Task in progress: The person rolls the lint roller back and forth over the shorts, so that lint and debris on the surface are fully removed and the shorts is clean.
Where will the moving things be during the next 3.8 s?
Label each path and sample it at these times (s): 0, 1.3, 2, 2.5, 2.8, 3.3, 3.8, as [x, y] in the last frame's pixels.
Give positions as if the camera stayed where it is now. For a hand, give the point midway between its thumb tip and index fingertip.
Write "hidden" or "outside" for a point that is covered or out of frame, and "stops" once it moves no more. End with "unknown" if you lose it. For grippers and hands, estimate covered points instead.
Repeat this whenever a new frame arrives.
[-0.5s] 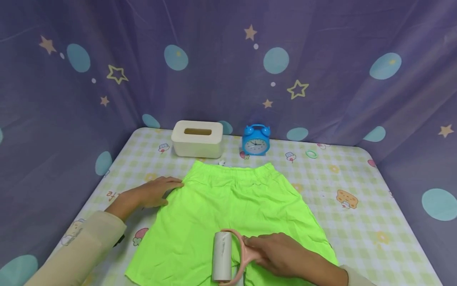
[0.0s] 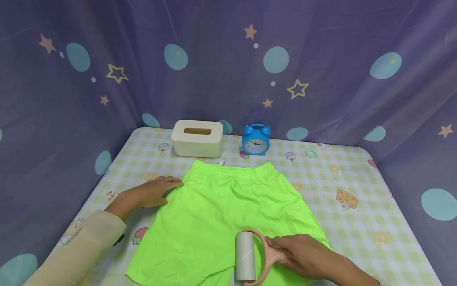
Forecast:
lint roller with pink handle: [256, 257] [323, 255] [345, 255] [346, 251] [343, 223] [345, 184] [343, 182]
right hand: [266, 253] [333, 254] [355, 255] [358, 250] [356, 225] [356, 193] [351, 191]

